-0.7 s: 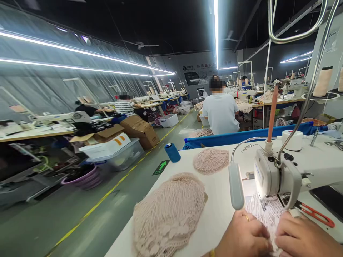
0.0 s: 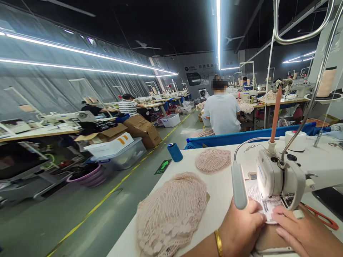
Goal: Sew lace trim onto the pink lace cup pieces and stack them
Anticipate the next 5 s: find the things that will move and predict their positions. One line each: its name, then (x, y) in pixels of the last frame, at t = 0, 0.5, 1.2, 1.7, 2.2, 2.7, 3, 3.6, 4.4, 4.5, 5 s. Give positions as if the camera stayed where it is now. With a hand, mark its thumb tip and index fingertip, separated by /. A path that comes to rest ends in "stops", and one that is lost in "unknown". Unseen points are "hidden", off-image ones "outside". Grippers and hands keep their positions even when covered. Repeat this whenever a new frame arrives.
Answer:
pink lace cup piece: (266, 208) (267, 207) (263, 200) (258, 210) (275, 228) (275, 230) (274, 229) (273, 222) (268, 211) (267, 209) (263, 201)
left hand: (266, 222)/(265, 225) (267, 230)/(268, 231) (262, 220)/(262, 216) (250, 211)/(254, 212) (262, 232)/(260, 234) (272, 240)/(265, 236) (268, 230)/(266, 230) (273, 245)/(267, 238) (269, 241)/(268, 238) (268, 234)/(267, 234) (263, 216)/(264, 218)
right hand: (281, 226)/(273, 220) (283, 229)/(274, 226) (280, 217)/(269, 206) (278, 232)/(267, 230) (294, 228)/(283, 230) (295, 235)/(277, 234) (296, 230)/(276, 228) (294, 242)/(278, 239) (295, 238)/(277, 238) (294, 237)/(275, 235) (288, 223)/(268, 213)

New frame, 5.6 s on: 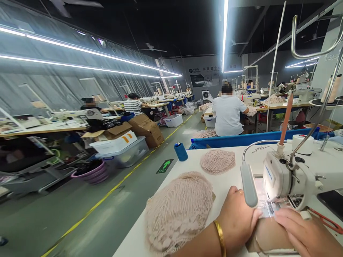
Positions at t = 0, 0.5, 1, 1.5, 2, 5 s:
pink lace cup piece: (261, 203) (260, 224) (265, 234) (270, 237) (270, 238) (280, 245)
left hand: (260, 211)/(254, 208) (245, 226)/(244, 228) unknown
right hand: (291, 227)/(272, 218) (272, 243)/(261, 241) (280, 246)/(280, 256) (276, 230)/(281, 238) (276, 227)/(275, 230) unknown

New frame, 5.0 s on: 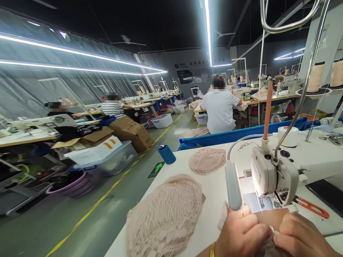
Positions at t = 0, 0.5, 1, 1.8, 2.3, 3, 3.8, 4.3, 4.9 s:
pink lace cup piece: (270, 244) (269, 235) (269, 228) (267, 226) (268, 226) (267, 219) (261, 213) stops
left hand: (269, 236)/(266, 237) outside (258, 222)/(260, 221) (264, 221)/(261, 223) (262, 220)/(259, 221) (267, 231)/(259, 223) (254, 223)/(262, 217) (255, 215)/(261, 215) (262, 212)/(261, 220)

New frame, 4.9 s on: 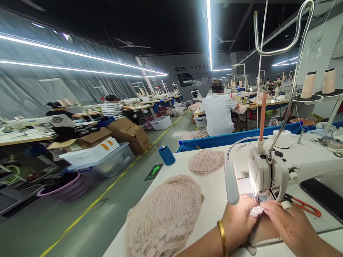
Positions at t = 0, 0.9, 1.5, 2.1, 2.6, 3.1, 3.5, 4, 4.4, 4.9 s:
pink lace cup piece: (256, 211) (259, 214) (259, 211) (256, 208) (254, 204) (252, 202) (248, 217) (269, 223) stops
left hand: (258, 212)/(258, 220) (265, 235)/(262, 239) (262, 231)/(260, 237) (264, 234)/(260, 235) (261, 227)/(259, 231) (259, 218)/(257, 221) (250, 206)/(248, 209) (252, 219)/(252, 221) (261, 233)/(256, 231) (261, 233)/(258, 231)
right hand: (274, 211)/(261, 207) (277, 227)/(272, 239) (283, 225)/(271, 231) (281, 224)/(270, 230) (282, 223)/(268, 225) (283, 216)/(263, 211) (268, 225)/(260, 222) (284, 213)/(272, 214) (285, 223)/(272, 226) (288, 222)/(272, 219)

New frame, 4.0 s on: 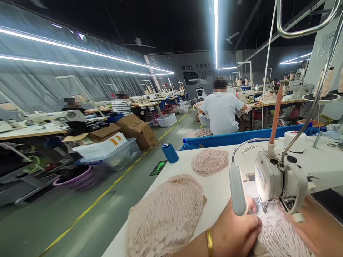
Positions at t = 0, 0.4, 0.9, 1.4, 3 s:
pink lace cup piece: (276, 232) (277, 232) (277, 230) (275, 225) (275, 221)
left hand: (258, 227)/(257, 229) (267, 243)/(262, 240) (267, 242)/(263, 240) (266, 237)/(264, 236) (262, 190)/(257, 194)
right hand: (293, 223)/(280, 223) (294, 233)/(279, 235) (297, 232)/(279, 228) (295, 236)/(272, 232) unknown

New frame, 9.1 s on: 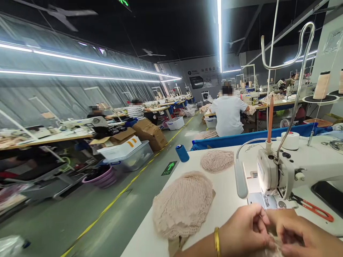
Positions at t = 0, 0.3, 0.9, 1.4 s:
pink lace cup piece: (273, 248) (274, 238) (278, 239) (275, 241)
left hand: outside/(267, 229) (269, 233)/(265, 220) (267, 226)/(269, 230) (268, 231)/(270, 230)
right hand: (279, 252)/(283, 251) (271, 227)/(275, 227) (275, 231)/(274, 230) (277, 229)/(278, 237)

